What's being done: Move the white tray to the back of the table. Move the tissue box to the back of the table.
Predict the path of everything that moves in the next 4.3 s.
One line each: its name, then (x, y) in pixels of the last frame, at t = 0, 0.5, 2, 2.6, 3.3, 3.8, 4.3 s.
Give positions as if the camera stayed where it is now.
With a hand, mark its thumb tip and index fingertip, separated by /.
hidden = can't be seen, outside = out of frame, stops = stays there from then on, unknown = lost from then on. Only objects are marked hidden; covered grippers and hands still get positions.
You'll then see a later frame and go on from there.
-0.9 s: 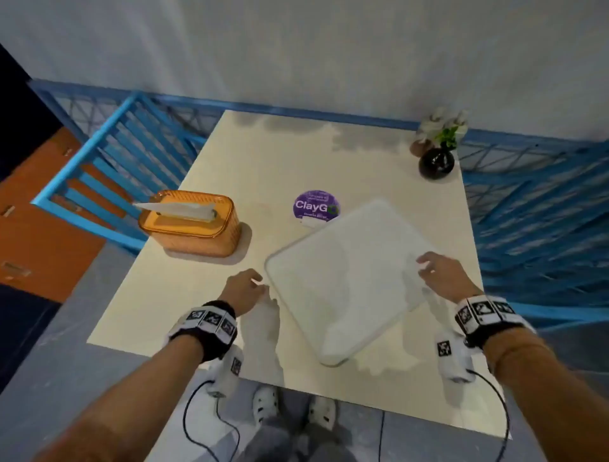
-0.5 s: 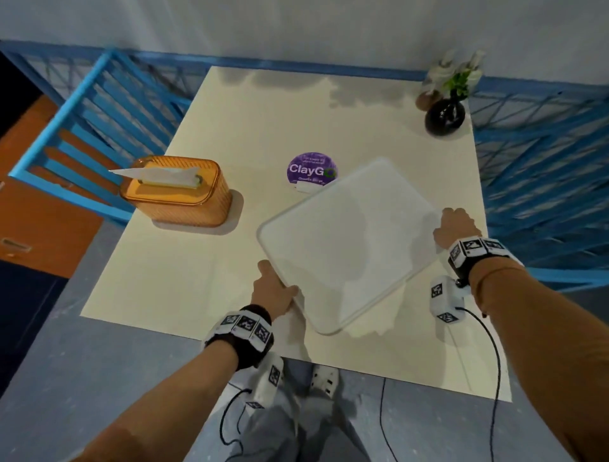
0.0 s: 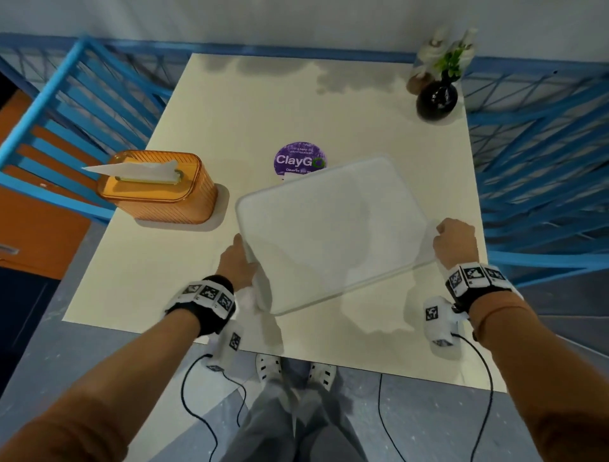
white tray: (333, 232) (332, 231) (324, 126) (327, 93) stops
left hand: (254, 264)/(246, 248) (239, 221)/(238, 198) (244, 152)/(240, 152) (253, 114)/(251, 115) (258, 113)/(256, 114) (297, 81)/(293, 69) (58, 122)/(59, 107)
right hand: (446, 238)/(442, 231) (416, 283)/(419, 280) (404, 163)/(403, 159) (400, 129)/(401, 125) (404, 128)/(407, 126) (390, 97)/(389, 91) (245, 176)/(243, 168)

